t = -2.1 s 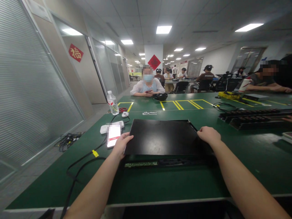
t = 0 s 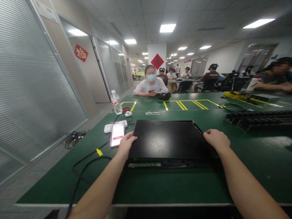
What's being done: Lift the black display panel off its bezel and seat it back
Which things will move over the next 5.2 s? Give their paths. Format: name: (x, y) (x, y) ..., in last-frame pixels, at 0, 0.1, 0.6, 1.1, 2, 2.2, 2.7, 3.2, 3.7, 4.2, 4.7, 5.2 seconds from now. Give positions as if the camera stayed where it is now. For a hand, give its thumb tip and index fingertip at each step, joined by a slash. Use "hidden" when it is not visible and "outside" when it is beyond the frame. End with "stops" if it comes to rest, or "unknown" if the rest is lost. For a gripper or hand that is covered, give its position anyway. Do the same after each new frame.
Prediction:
black rectangular bezel with green circuit strip: (171, 164) (171, 164) (171, 164) (171, 164) (171, 164) (171, 164) (171, 164) (172, 164) (175, 160) stops
left hand: (138, 138)/(136, 132) (138, 137)/(136, 131) (139, 138)/(137, 133) (139, 141)/(137, 136) (138, 142)/(137, 138) (137, 142)/(138, 138) (134, 144)/(135, 140) (128, 144)/(131, 144) (137, 138)/(136, 137) (137, 135)/(134, 133) (137, 136)/(134, 132) (139, 134)/(137, 131)
right hand: (204, 134)/(205, 135) (205, 134)/(205, 135) (205, 134)/(206, 135) (206, 134)/(205, 135) (204, 134)/(205, 135) (204, 135)/(205, 136) (206, 135)/(205, 135) (206, 140)/(205, 139) (211, 140)/(209, 138) (209, 140)/(207, 138) stops

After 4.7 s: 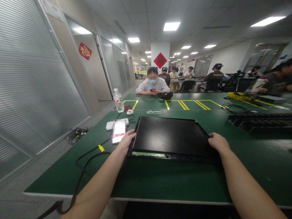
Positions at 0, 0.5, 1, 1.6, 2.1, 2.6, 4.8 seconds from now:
left hand: (138, 134)/(135, 130) (140, 131)/(138, 129) (139, 131)/(139, 130) (138, 135)/(140, 130) (142, 134)/(141, 130) (141, 132)/(140, 126) (150, 141)/(148, 141)
right hand: (210, 140)/(207, 137) (209, 139)/(206, 137) (209, 139)/(206, 137) (209, 140)/(205, 136) (208, 140)/(204, 135) (204, 133)/(202, 132) unknown

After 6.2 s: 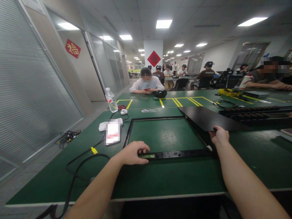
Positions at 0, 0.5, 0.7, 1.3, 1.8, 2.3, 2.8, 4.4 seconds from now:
black display panel: (211, 118) (210, 117) (203, 116) (174, 123) (157, 128) (153, 128) (158, 129) (163, 131)
left hand: (147, 163)/(149, 154) (147, 155)/(147, 148) (141, 139)/(141, 137) (124, 128)/(128, 126) (118, 128)/(118, 124) (117, 131)/(121, 122) (125, 133)/(128, 125) (130, 135)/(132, 128)
right hand: (213, 127)/(220, 126) (214, 123)/(221, 124) (214, 122)/(219, 122) (209, 124)/(207, 121) (192, 131)/(191, 130) (193, 128)/(192, 125) (197, 127)/(197, 125) (198, 129)/(198, 129)

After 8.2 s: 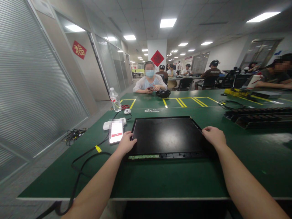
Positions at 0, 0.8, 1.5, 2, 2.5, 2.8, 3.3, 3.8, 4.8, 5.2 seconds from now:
black display panel: (167, 135) (168, 136) (167, 135) (168, 132) (167, 131) (167, 132) (166, 132) (166, 130) (171, 124) (195, 117)
left hand: (135, 139)/(135, 136) (135, 137)/(129, 128) (128, 139)/(130, 141) (133, 133)/(132, 130) (135, 129)/(132, 128) (137, 131)/(130, 127) (138, 133)/(136, 129) (137, 131)/(136, 126) (128, 126)/(129, 122) (139, 133)/(139, 129)
right hand: (204, 131)/(203, 132) (203, 131)/(202, 132) (205, 137)/(204, 135) (207, 137)/(204, 134) (207, 137)/(204, 134) (207, 137)/(204, 134) (207, 137)/(203, 135) (205, 137)/(203, 134) (209, 123)/(201, 124) (222, 124)/(222, 122)

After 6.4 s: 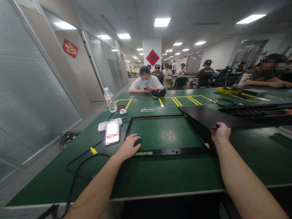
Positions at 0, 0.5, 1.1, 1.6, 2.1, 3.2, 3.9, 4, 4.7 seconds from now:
black display panel: (213, 117) (211, 117) (198, 113) (174, 117) (161, 124) (158, 127) (160, 129) stops
left hand: (142, 145)/(142, 140) (141, 145)/(142, 140) (136, 136)/(136, 132) (120, 125)/(127, 123) (119, 129)/(121, 122) (128, 130)/(129, 120) (129, 131)/(129, 122) (129, 131)/(130, 122) (131, 133)/(131, 124)
right hand: (215, 124)/(224, 122) (212, 125)/(219, 124) (210, 121)/(214, 118) (208, 120)/(204, 117) (197, 127)/(189, 123) (199, 123)/(198, 123) (200, 123)/(198, 124) (200, 124)/(198, 124) (197, 127)/(196, 129)

